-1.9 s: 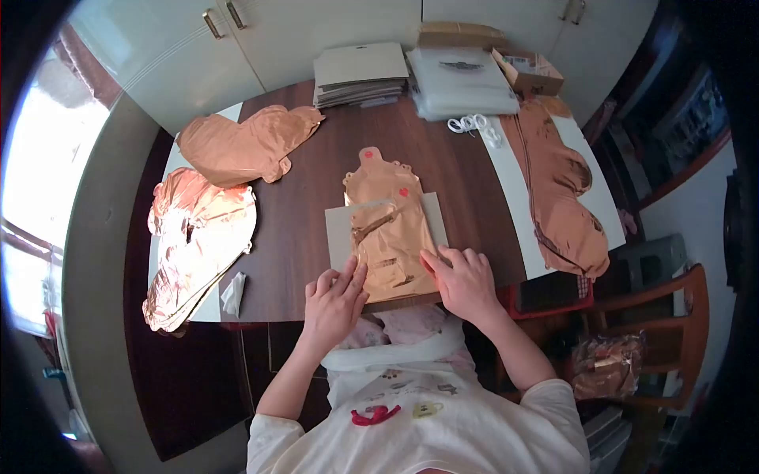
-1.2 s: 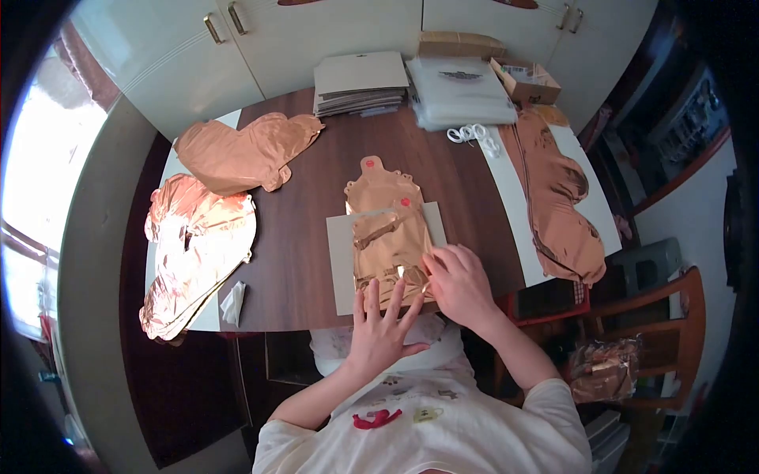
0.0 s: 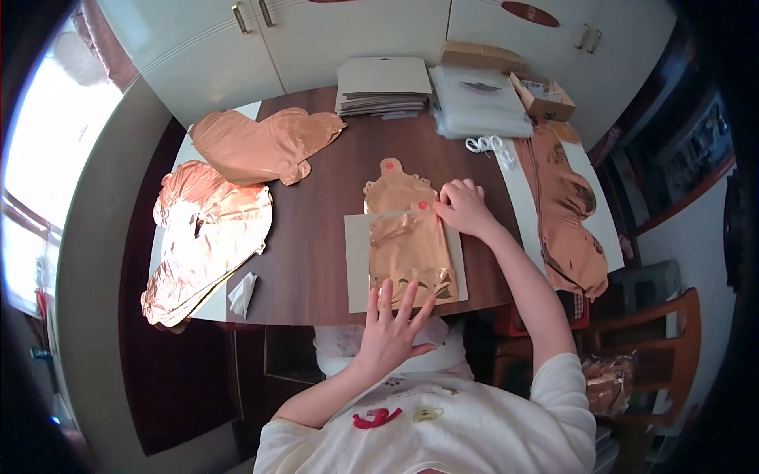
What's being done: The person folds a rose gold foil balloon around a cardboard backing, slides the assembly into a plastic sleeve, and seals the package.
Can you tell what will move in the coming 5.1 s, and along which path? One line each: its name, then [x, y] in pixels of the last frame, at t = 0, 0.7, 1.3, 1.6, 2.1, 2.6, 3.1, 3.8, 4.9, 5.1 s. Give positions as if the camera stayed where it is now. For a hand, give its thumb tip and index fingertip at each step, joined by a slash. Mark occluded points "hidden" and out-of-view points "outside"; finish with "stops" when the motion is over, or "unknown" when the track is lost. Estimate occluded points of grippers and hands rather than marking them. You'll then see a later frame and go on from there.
folded rose gold foil balloon: [404, 239] [407, 241] [395, 240] [392, 241] [394, 241] [391, 243] [391, 247] [392, 250] [397, 237] [400, 238]
gray cardboard backing: [406, 258] [459, 147] [463, 246] [462, 245] [462, 245] [462, 245] [462, 245] [462, 245] [470, 251] [474, 270]
right hand: [436, 204]/[447, 203] [531, 136]/[526, 132] [457, 202]/[456, 201] [369, 213]/[377, 212] [367, 215]/[373, 215] [364, 216]/[368, 215] [361, 230]/[364, 199] [364, 239]/[370, 183] [471, 316]/[479, 259] [485, 311]/[484, 281]

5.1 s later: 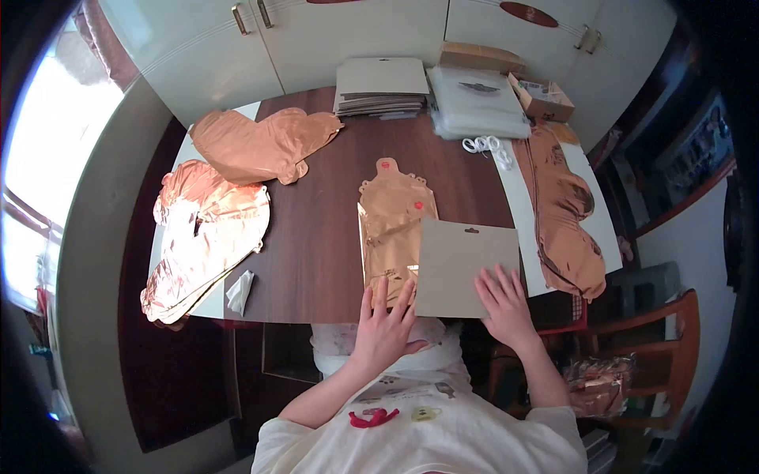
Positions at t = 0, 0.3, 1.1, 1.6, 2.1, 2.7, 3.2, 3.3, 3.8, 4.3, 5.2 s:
folded rose gold foil balloon: [395, 237] [401, 229] [399, 226] [399, 220] [398, 202] stops
gray cardboard backing: [468, 270] [438, 309] [392, 313] [405, 303] [411, 275] [410, 273] [408, 273] [409, 272] [409, 273] [409, 276] [410, 280]
left hand: [419, 344]/[417, 293] [376, 321]/[369, 283] [400, 326]/[401, 293] [419, 315]/[424, 282] [422, 281]/[427, 250] stops
right hand: [480, 311]/[479, 281] [464, 351]/[451, 337] [437, 257]/[433, 239] [440, 234]/[427, 226] [443, 231]/[428, 221] [421, 210]/[412, 175] [412, 198]/[417, 166] [411, 199]/[418, 169] [417, 205]/[414, 179] [420, 214]/[419, 181] [419, 215]/[421, 196]

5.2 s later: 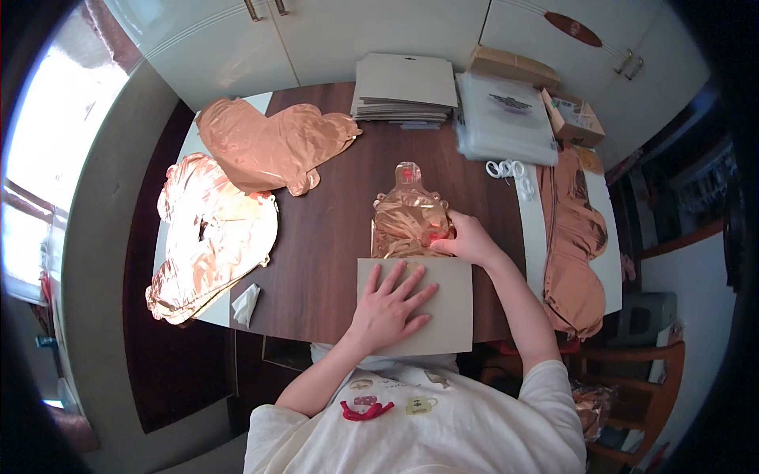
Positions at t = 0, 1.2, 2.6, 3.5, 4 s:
folded rose gold foil balloon: [409, 223] [411, 287] [425, 292] [421, 294] [415, 287]
left hand: [428, 316]/[434, 285] [374, 290]/[380, 260] [423, 288]/[419, 254] [421, 292]/[417, 259] [407, 285]/[397, 255]
right hand: [433, 246]/[437, 225] [436, 278]/[430, 275] [437, 282]/[433, 277] [432, 279]/[427, 255] [432, 275]/[433, 255]

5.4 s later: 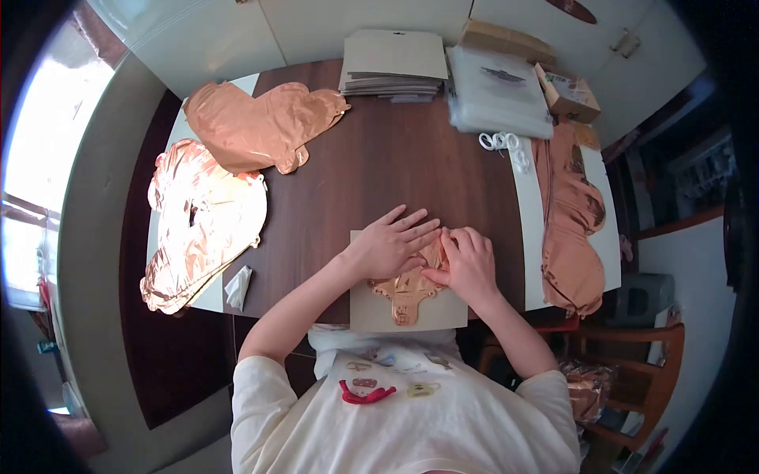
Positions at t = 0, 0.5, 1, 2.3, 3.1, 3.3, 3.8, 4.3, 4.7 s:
folded rose gold foil balloon: [410, 273] [409, 263] [392, 253] [393, 249] [399, 248] [388, 248] stops
gray cardboard backing: [408, 280] [404, 274] [387, 264] stops
left hand: [421, 262]/[438, 231] [415, 255]/[431, 227] [396, 258]/[415, 232] [396, 258]/[411, 221] [394, 256]/[408, 221] [386, 250]/[402, 214] [381, 242]/[397, 206] stops
right hand: [426, 271]/[445, 232] [421, 328]/[415, 320] [411, 310]/[406, 302] [293, 282]/[266, 265] [244, 303]/[227, 278] [353, 290]/[347, 255] [389, 291]/[389, 258] [392, 257]/[394, 256] [383, 278]/[383, 261]

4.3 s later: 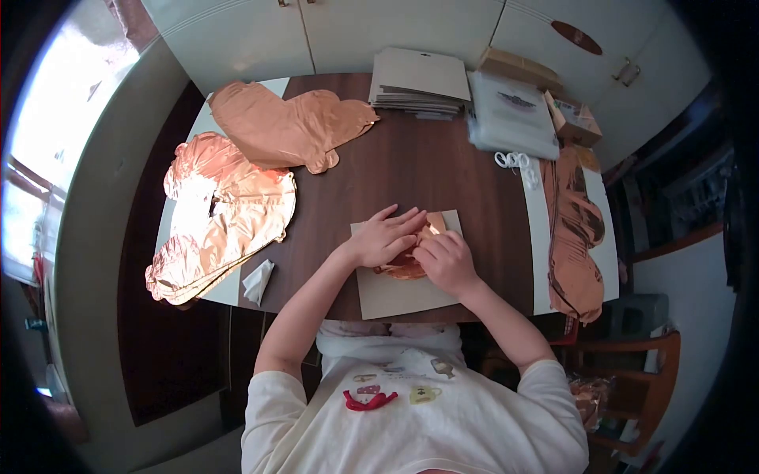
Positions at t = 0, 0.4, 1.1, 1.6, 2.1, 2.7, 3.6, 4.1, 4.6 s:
left hand: [410, 239]/[423, 211] [411, 240]/[424, 213] [411, 240]/[424, 213] [411, 247]/[429, 222] [412, 267]/[431, 242] [416, 285]/[427, 249] [402, 249]/[389, 223] [398, 254]/[368, 223] [412, 284]/[388, 245]
right hand: [419, 256]/[421, 255] [408, 277]/[410, 260] [413, 267]/[414, 266] [411, 316]/[414, 280] [411, 315]/[415, 279] [426, 242]/[418, 219] [420, 272]/[424, 215] [419, 274]/[426, 217] unknown

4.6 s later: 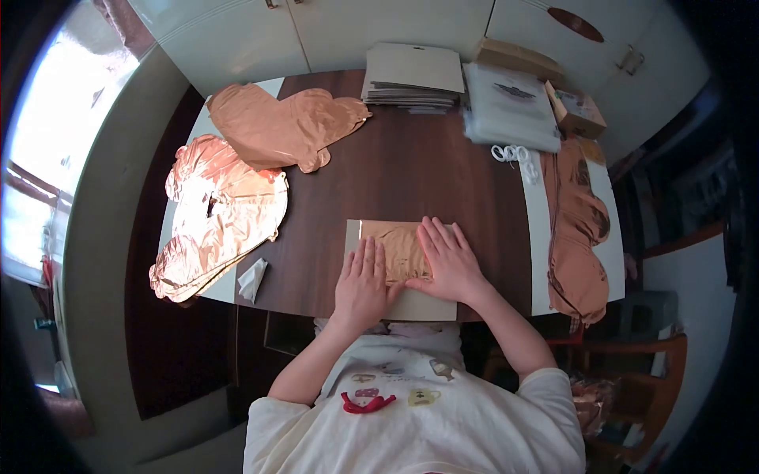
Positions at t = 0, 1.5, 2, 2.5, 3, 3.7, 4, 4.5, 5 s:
gray cardboard backing: [400, 270] [398, 275] [373, 331] [394, 187] [397, 173] stops
left hand: [402, 283]/[378, 243] [384, 325]/[392, 298] [332, 352]/[342, 348] [374, 223]/[382, 208] [428, 283]/[402, 235] [425, 287]/[396, 231] [423, 286]/[395, 229] [417, 284]/[394, 229] unknown

